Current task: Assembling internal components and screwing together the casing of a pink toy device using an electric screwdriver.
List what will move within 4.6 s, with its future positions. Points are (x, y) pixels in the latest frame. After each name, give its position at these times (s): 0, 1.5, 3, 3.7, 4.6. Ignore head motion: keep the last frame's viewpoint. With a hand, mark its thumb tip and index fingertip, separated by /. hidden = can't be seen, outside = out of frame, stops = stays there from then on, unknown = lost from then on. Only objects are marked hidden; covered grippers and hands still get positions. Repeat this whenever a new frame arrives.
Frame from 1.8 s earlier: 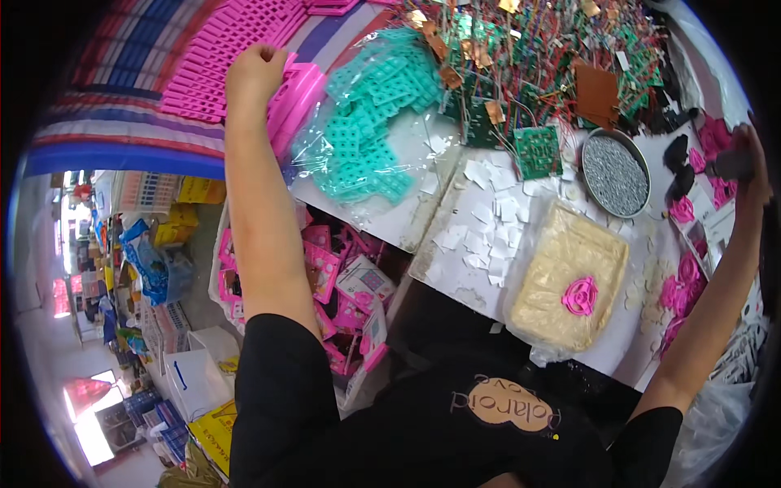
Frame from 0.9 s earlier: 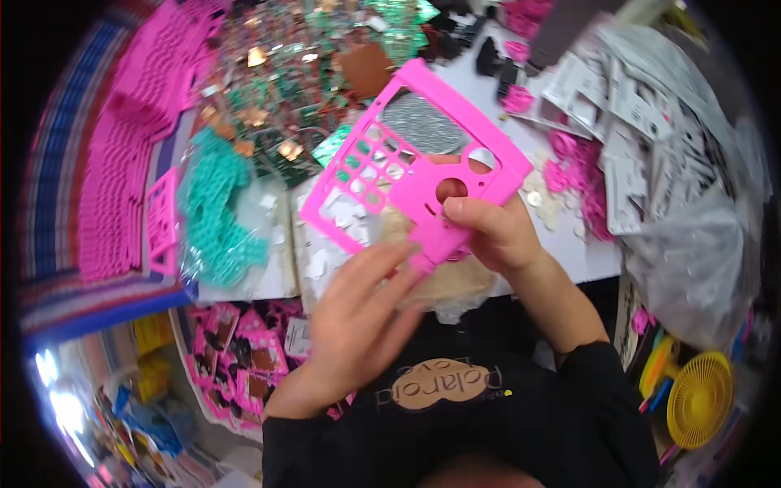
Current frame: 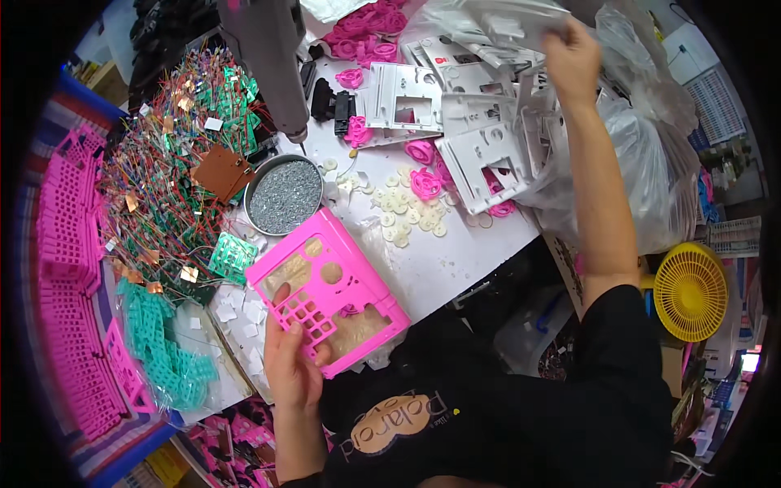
pink toy casing: (327, 290) (315, 302) (297, 330) (287, 320) (277, 320)
white printed faceplate: (512, 22) (316, 339) (308, 363) (287, 349) (291, 336)
left hand: (292, 320)/(282, 285) (301, 358)/(240, 311) (280, 368)/(242, 342) (258, 360)/(221, 337) (203, 334)/(232, 317)
right hand: (541, 37)/(535, 22) (329, 330)/(305, 280) (311, 354)/(284, 313) (322, 363)/(287, 310) (361, 364)/(326, 319)

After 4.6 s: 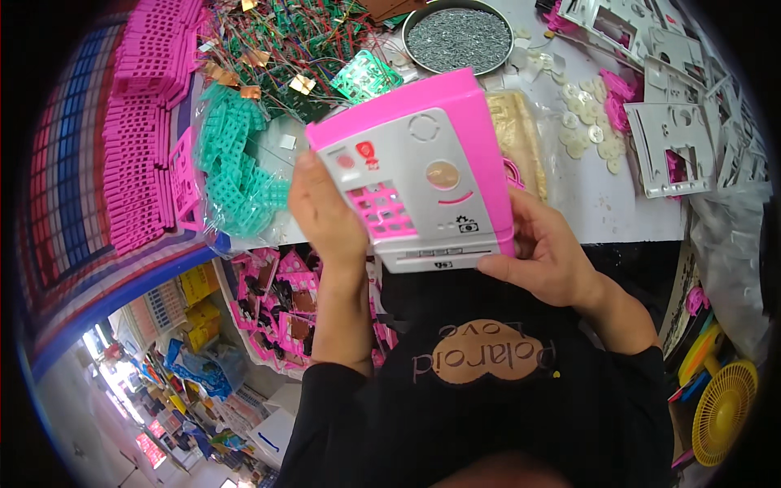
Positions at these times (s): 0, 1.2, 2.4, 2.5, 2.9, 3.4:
pink toy casing: (415, 165) (460, 121) (472, 164) stops
white printed faceplate: (412, 193) (457, 147) (462, 123) stops
small white plastic gear: hidden hidden hidden (553, 55) (546, 85) (491, 166)
left hand: (295, 152)/(343, 144) (368, 134)/(385, 111) (472, 245)/(487, 189) (471, 244)/(487, 189) (480, 192)/(478, 170) (492, 182)/(483, 185)
right hand: (481, 265)/(464, 192) (526, 206)/(516, 167) (554, 75)/(550, 57) (551, 56)/(553, 45) (544, 74)/(544, 80) (497, 164)/(496, 156)

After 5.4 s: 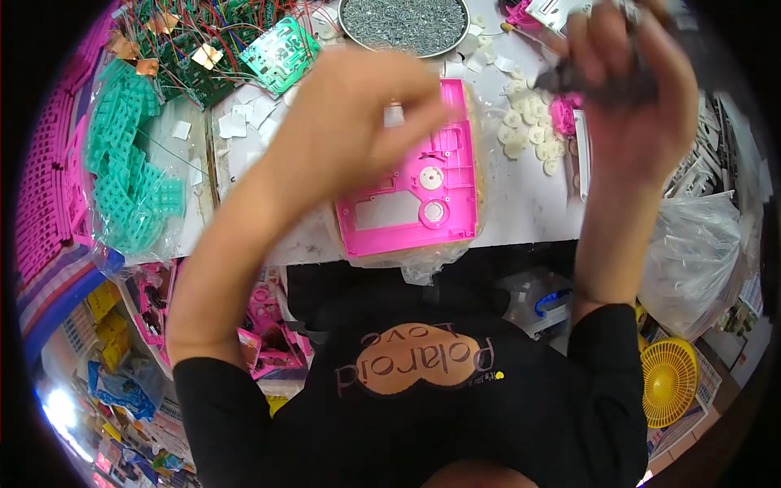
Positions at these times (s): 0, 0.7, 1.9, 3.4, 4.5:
electric screwdriver: (635, 76) (605, 297) (630, 55) hidden hidden
teal rubber keypad: hidden hidden hidden (390, 190) (374, 236)
left hand: (425, 114)/(413, 105) (437, 226)/(439, 213) (127, 168)/(113, 173) (373, 221)/(383, 196) (380, 265)/(372, 229)
right hand: (672, 39)/outside (616, 333)/(623, 239) (642, 50)/outside (424, 195)/(409, 169) (411, 283)/(398, 222)

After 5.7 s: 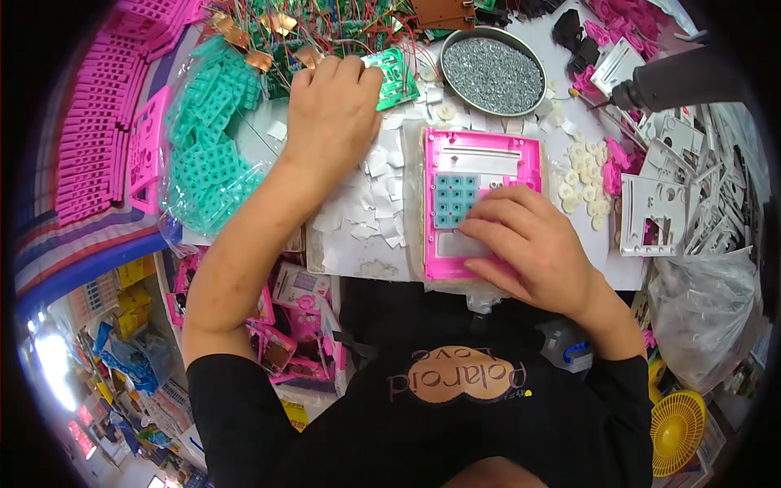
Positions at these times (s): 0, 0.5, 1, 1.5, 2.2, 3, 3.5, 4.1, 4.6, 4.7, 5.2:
brown-backed green circuit board with wires: (388, 79) (349, 120) (337, 95) (291, 77) (338, 184) (339, 213) (342, 218) (429, 292) (482, 335) (491, 344) (474, 206)
green circuit board with wires: hidden (326, 173) (350, 202) stops
left hand: (376, 104)/(375, 72) (277, 95)/(291, 80) (296, 105)/(303, 95) (283, 124)/(300, 109) (326, 203)/(355, 165) (353, 235)/(332, 185) (346, 239)/(359, 189) (427, 304)/(439, 294) (453, 337)/(478, 326) (456, 342)/(484, 328) (448, 298)/(461, 252)
right hand: (476, 262)/(473, 228) (470, 259)/(466, 241) (471, 251)/(469, 232) (386, 192)/(378, 153) (451, 177)/(434, 178) (450, 161)/(418, 179) (471, 164)/(423, 180) (612, 342)/(637, 283) (550, 355)/(557, 282) (521, 355)/(516, 284) (474, 202)/(448, 155)

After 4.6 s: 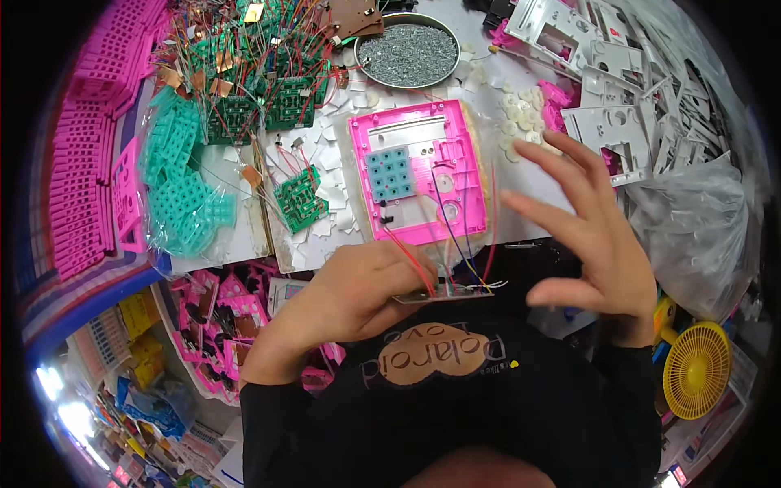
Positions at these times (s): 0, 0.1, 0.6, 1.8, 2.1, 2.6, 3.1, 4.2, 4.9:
electric screwdriver: outside outside outside outside outside outside outside outside (517, 102)
brown-backed green circuit board with wires: (443, 295) (456, 303) (409, 176) (395, 168) (396, 168) (394, 176) (395, 176) (394, 163) (394, 163)
left hand: (415, 303)/(434, 285) (421, 308)/(442, 287) (404, 267)/(414, 223) (404, 253)/(396, 191) (404, 251)/(396, 187) (404, 77)/(393, 75) (414, 34)/(398, 36) (410, 195)/(404, 189) (415, 199)/(403, 194)
right hand: (515, 301)/(499, 222) (484, 306)/(456, 234) (407, 170)/(373, 135) (430, 214)/(411, 172) (431, 219)/(411, 178) (445, 229)/(427, 196) (441, 235)/(432, 201) outside (425, 143)/(420, 123)

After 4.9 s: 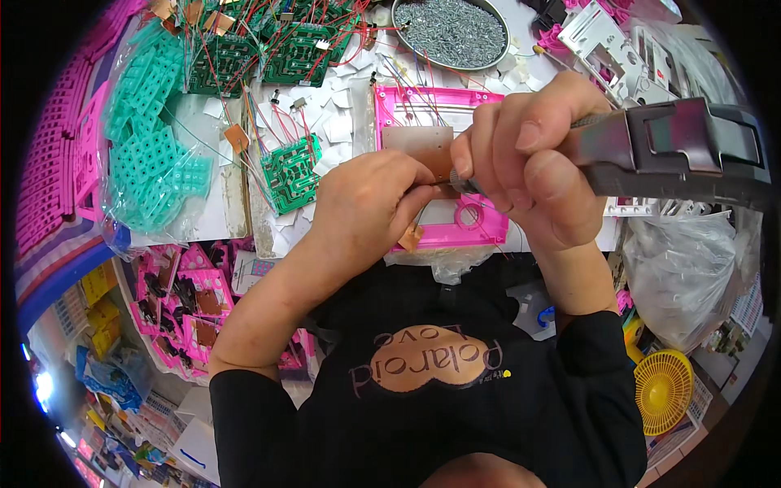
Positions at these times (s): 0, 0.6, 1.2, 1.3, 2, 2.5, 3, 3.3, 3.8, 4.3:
electric screwdriver: (635, 152) (638, 130) (622, 126) (623, 126) (632, 126) (613, 91) (645, 115) (657, 138) (646, 155) (610, 95)
left hand: (430, 194)/(419, 186) (437, 194)/(425, 182) (428, 192)/(422, 184) (428, 191)/(422, 183) (425, 194)/(414, 184) (428, 194)/(423, 189) (435, 188)/(426, 176) (442, 173)/(435, 171) (441, 185)/(429, 190) (412, 193)/(415, 187)
right hand: (533, 164)/(519, 130) (537, 134)/(527, 111) (472, 146)/(479, 119) (471, 149)/(479, 121) (496, 132)/(504, 111) (453, 99)/(472, 89) (576, 123)/(539, 83) (643, 162)/(599, 110) (690, 158)/(641, 111) (473, 90)/(486, 90)

